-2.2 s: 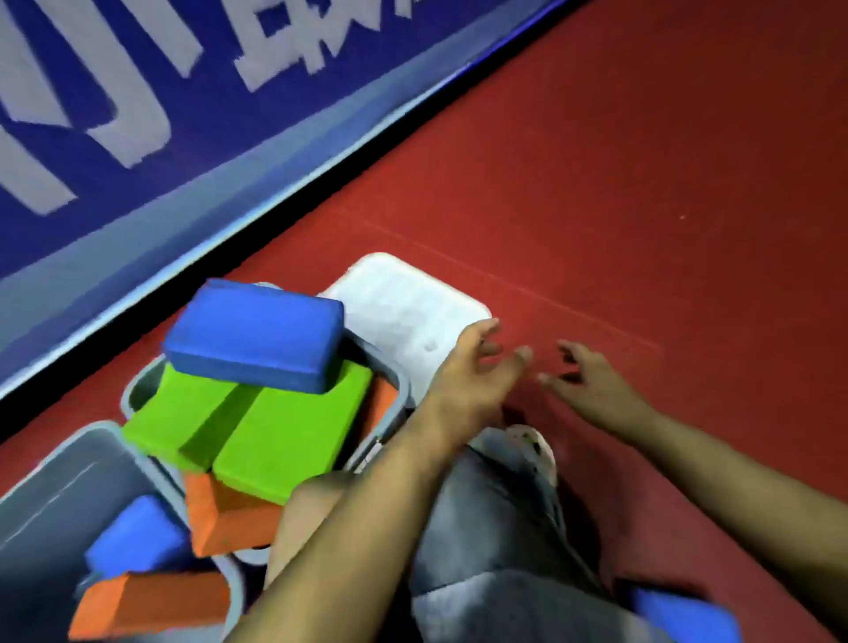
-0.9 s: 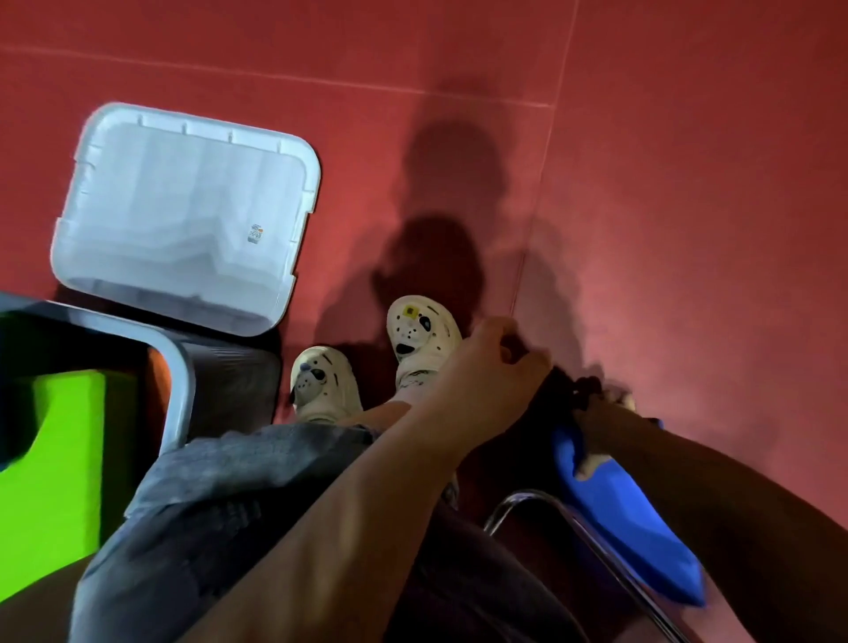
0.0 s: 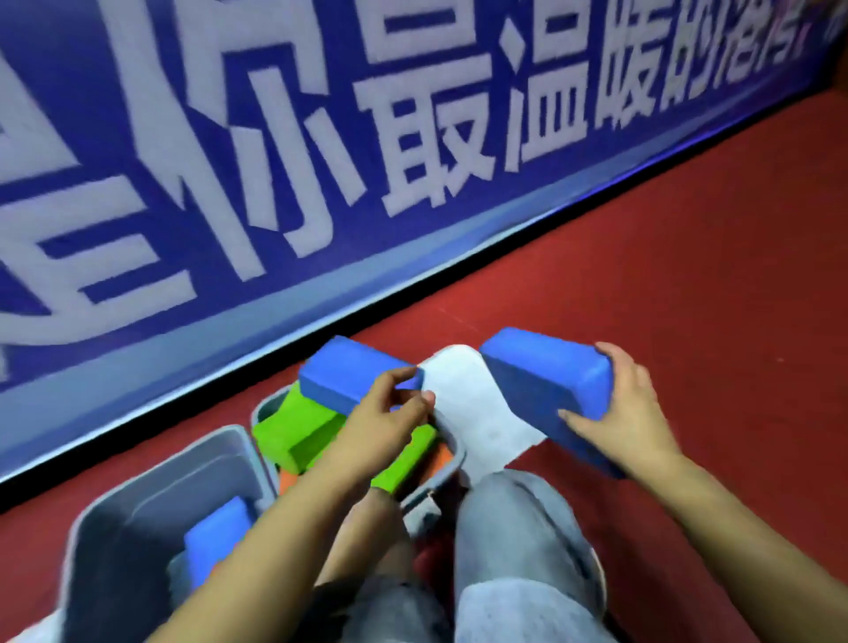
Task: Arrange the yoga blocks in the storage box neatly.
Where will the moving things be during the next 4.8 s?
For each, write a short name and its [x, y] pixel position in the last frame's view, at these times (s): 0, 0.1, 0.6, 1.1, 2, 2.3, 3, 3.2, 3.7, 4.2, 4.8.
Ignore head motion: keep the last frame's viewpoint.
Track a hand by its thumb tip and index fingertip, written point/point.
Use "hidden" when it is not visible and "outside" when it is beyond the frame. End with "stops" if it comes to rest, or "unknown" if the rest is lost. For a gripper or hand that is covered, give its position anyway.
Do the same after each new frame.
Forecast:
blue yoga block: [550, 395] [498, 356] [172, 500] outside outside outside [131, 544] stops
left hand: [429, 393]/[421, 371] [334, 421]/[325, 395] outside outside outside outside outside outside outside outside outside
right hand: [561, 420]/[595, 350] [510, 385]/[555, 315] [141, 545]/[175, 435] outside outside outside outside outside outside outside outside

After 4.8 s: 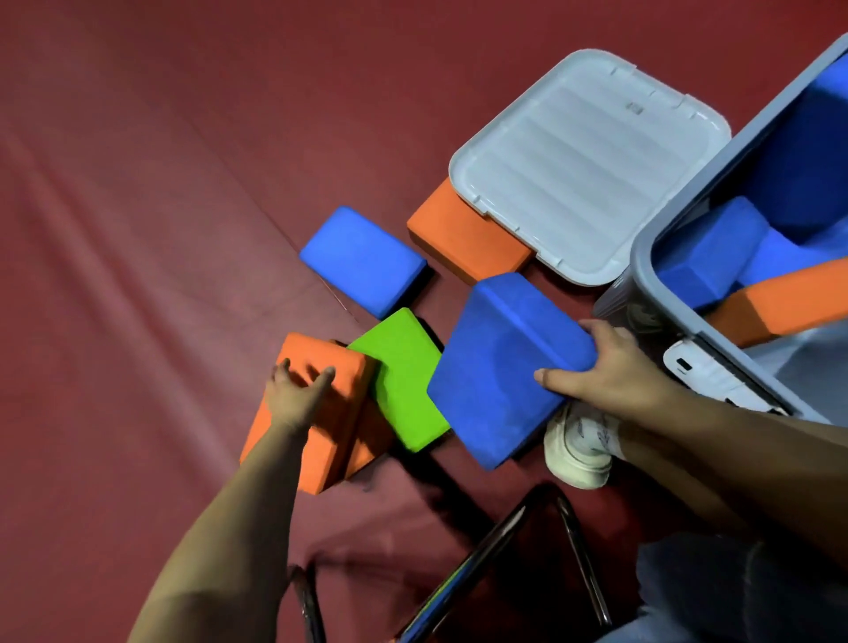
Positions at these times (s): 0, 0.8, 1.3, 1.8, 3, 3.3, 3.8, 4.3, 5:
blue yoga block: [510, 369] [498, 374] [618, 286] outside hidden hidden hidden hidden hidden
orange yoga block: [311, 411] [336, 414] [376, 322] outside [731, 240] stops
green yoga block: [408, 375] [408, 375] [408, 375] [408, 375] [408, 375] [423, 342] [471, 405] [469, 391] [479, 360]
left hand: [333, 369]/[290, 361] [324, 413]/[290, 394] [375, 343]/[327, 290] outside [400, 376]/[361, 346] [413, 345]/[361, 323] [459, 402]/[427, 374] [446, 400]/[445, 368] [445, 334]/[484, 355]
right hand: [536, 370]/[567, 320] [525, 387]/[552, 333] [679, 284]/[706, 291] outside [475, 360]/[481, 365] [496, 372]/[505, 373] [502, 369]/[511, 369] [500, 387]/[519, 351] [451, 385]/[512, 335]

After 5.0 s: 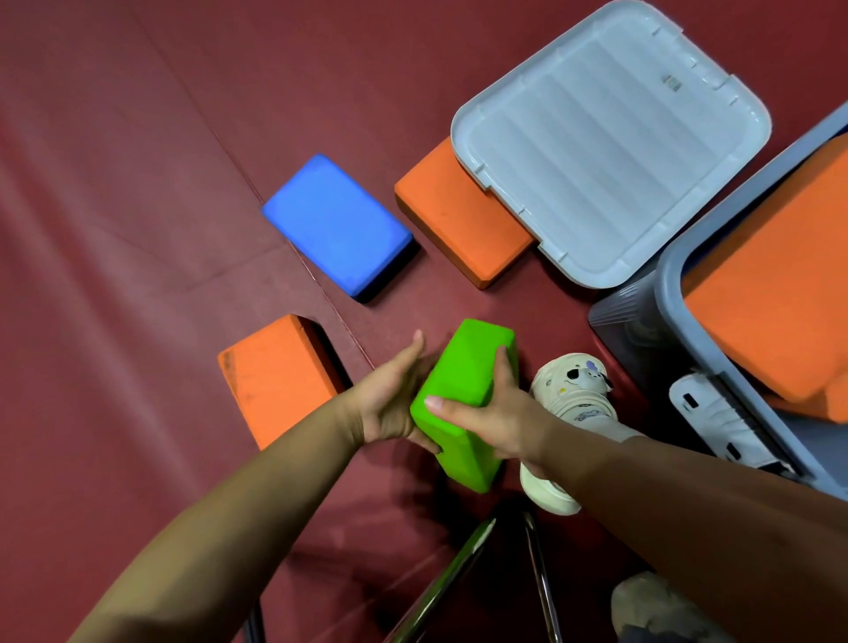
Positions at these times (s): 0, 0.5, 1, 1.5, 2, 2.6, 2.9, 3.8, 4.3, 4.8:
green yoga block: [466, 402] [454, 356] [430, 381] [555, 325] outside outside stops
orange yoga block: [281, 378] [293, 396] [324, 365] [336, 329] [675, 132] outside outside [837, 283] stops
left hand: [425, 335]/[467, 361] [248, 365]/[226, 387] [312, 373]/[275, 381] [340, 367]/[295, 315] [821, 315]/[798, 42] outside outside [293, 268]/[214, 232] [339, 255]/[300, 281] [373, 245]/[386, 259]
right hand: [426, 404]/[502, 344] [455, 402]/[496, 311] [442, 420]/[468, 324] [565, 366]/[649, 259] unknown

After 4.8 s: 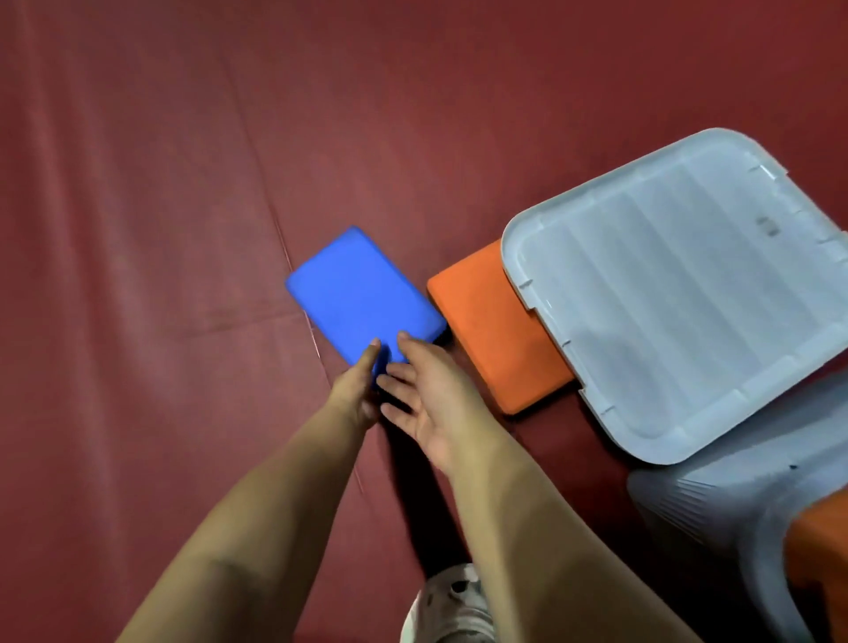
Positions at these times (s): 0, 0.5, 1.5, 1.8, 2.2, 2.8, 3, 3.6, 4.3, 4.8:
blue yoga block: [364, 298] [364, 301] [628, 313] [621, 313] [568, 263] hidden hidden hidden hidden hidden
orange yoga block: [500, 327] [500, 327] [477, 314] [481, 320] [431, 367] hidden hidden hidden hidden hidden
left hand: [386, 343]/[398, 359] [366, 329]/[362, 342] [527, 360]/[505, 368] [515, 354]/[464, 367] [432, 402]/[370, 346] unknown
right hand: [397, 341]/[392, 344] [431, 356]/[446, 354] [624, 346]/[580, 342] [622, 340]/[571, 338] [583, 274]/[555, 290] unknown

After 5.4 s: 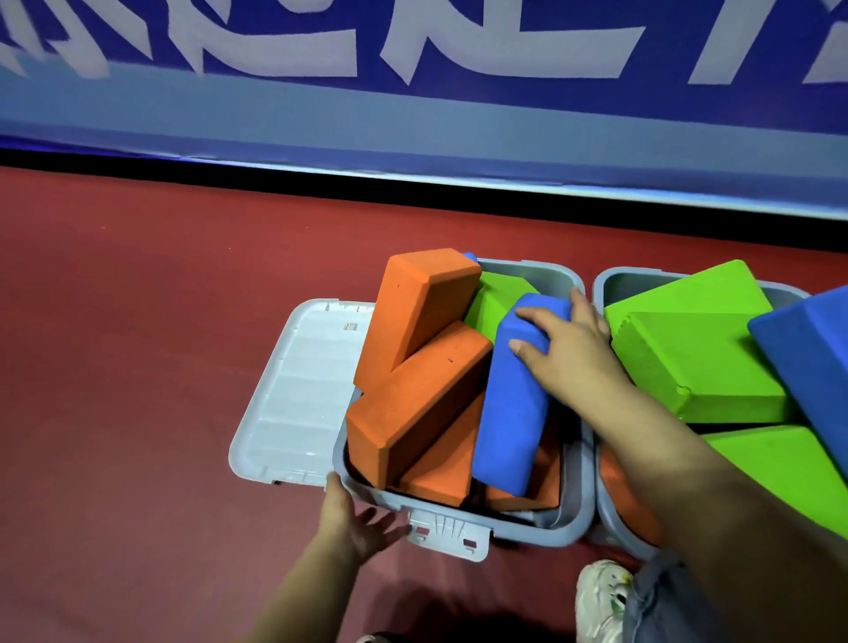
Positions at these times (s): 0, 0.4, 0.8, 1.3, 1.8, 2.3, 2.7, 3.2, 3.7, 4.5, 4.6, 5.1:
orange yoga block: [417, 400] [417, 400] [417, 400] [423, 419] [415, 423] [406, 293] [407, 411] [460, 409] [469, 410] [521, 417] [524, 419] [539, 403]
blue yoga block: [519, 394] [553, 396] [553, 418] [548, 428] [545, 411] [563, 415] [579, 312] [506, 230] [517, 304] [516, 297] stops
left hand: [343, 462]/[368, 481] [332, 498]/[373, 493] [322, 528]/[372, 544] [413, 506]/[369, 411] [419, 362]/[373, 308] [352, 262]/[297, 227] [407, 355]/[384, 289] [472, 410]/[444, 307] [454, 448]/[448, 320] [493, 457]/[506, 330] [502, 459]/[508, 328] [420, 470]/[398, 442]
right hand: [520, 337]/[520, 303] [570, 329]/[547, 303] [516, 366]/[541, 302] [504, 409]/[525, 329] [561, 338]/[560, 289] [556, 365]/[582, 306] [574, 301]/[622, 240] [496, 301]/[525, 246] [519, 364]/[499, 323] [540, 458]/[527, 339] [539, 453]/[520, 336] [536, 424]/[538, 313]

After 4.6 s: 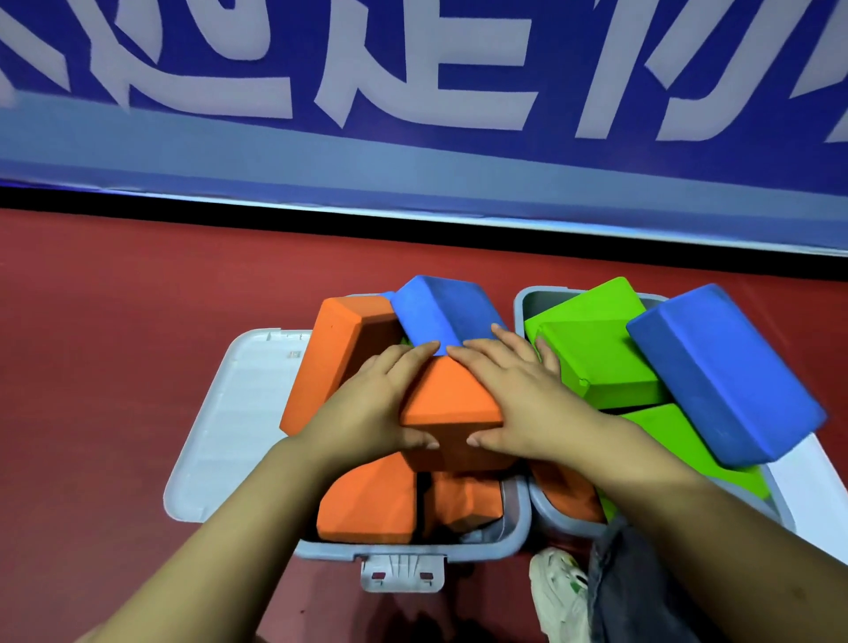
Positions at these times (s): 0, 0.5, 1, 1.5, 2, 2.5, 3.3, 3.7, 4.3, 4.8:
orange yoga block: [368, 501] [368, 501] [384, 467] [406, 465] [409, 475] [394, 497] [439, 434] [536, 387] [635, 348] [609, 344]
orange yoga block: [454, 411] [467, 398] [458, 387] [470, 385] [481, 371] [482, 345] stops
orange yoga block: [466, 500] [466, 500] [466, 500] [466, 500] [466, 500] [466, 500] [466, 500] [466, 500] [534, 454] [477, 448]
left hand: [438, 446]/[436, 336] [369, 475]/[347, 454] [375, 500]/[352, 510] [388, 492]/[377, 499] [382, 451]/[383, 475] [371, 459]/[376, 500] [361, 464]/[352, 478] [441, 513]/[418, 479] [481, 497]/[459, 490] [399, 484]/[397, 446]
right hand: [467, 437]/[446, 341] [465, 416]/[460, 323] [470, 413]/[459, 327] [516, 371]/[494, 327] [469, 380]/[469, 345] [412, 534]/[372, 447] [459, 436]/[440, 352] [567, 409]/[548, 306] [612, 382]/[613, 286] [608, 377]/[604, 282]

